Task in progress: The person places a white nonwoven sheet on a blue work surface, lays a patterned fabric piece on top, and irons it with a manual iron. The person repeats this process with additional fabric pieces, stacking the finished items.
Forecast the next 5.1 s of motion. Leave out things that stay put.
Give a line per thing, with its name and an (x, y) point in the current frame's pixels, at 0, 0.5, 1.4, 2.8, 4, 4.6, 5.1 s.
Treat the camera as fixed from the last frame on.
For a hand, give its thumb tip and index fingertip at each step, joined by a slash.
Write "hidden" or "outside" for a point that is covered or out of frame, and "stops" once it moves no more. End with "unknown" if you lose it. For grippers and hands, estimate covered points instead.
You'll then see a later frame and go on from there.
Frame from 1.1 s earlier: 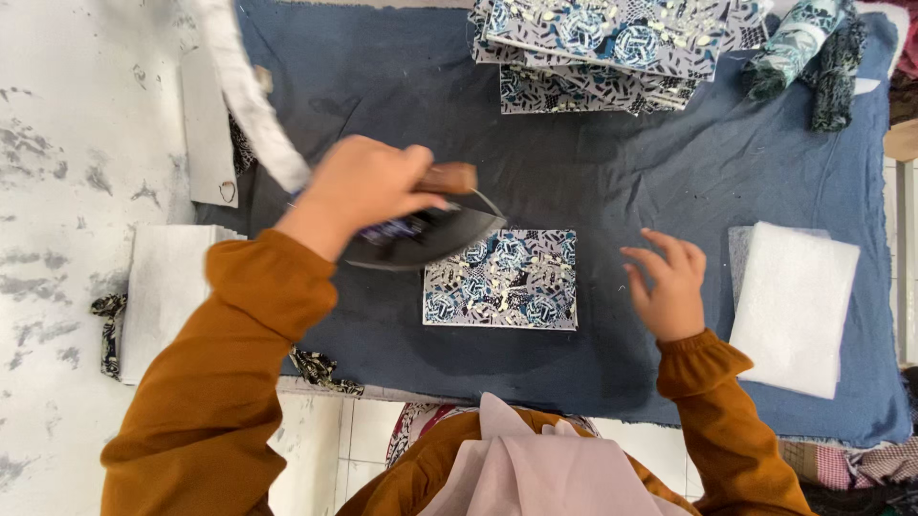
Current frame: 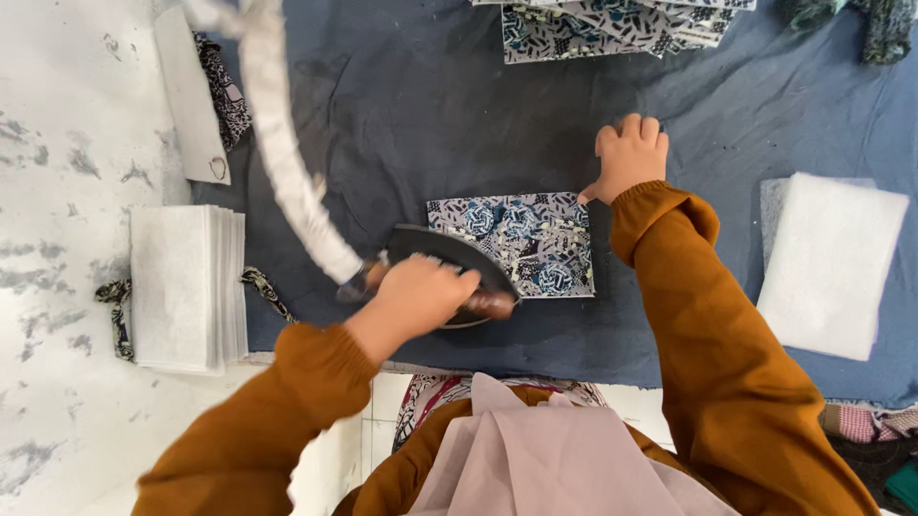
black iron with wooden handle: (445, 282) (455, 282) (519, 163) (332, 246) (327, 237) (324, 236) (325, 247)
blue patterned fabric piece: (512, 247) (512, 247) (512, 247) (500, 237) (485, 240) (494, 148) outside
left hand: (454, 299)/(460, 288) (461, 329)/(448, 277) (550, 180)/(538, 132) (339, 272)/(341, 245) (343, 260)/(317, 218) (336, 257)/(315, 216) (328, 251)/(329, 236)
right hand: (580, 199)/(600, 153) (767, 206)/(810, 187) (580, 313)/(585, 289) (580, 212)/(574, 201) (533, 196)/(542, 180) (645, 77)/(651, 60) (605, 159)/(591, 141)

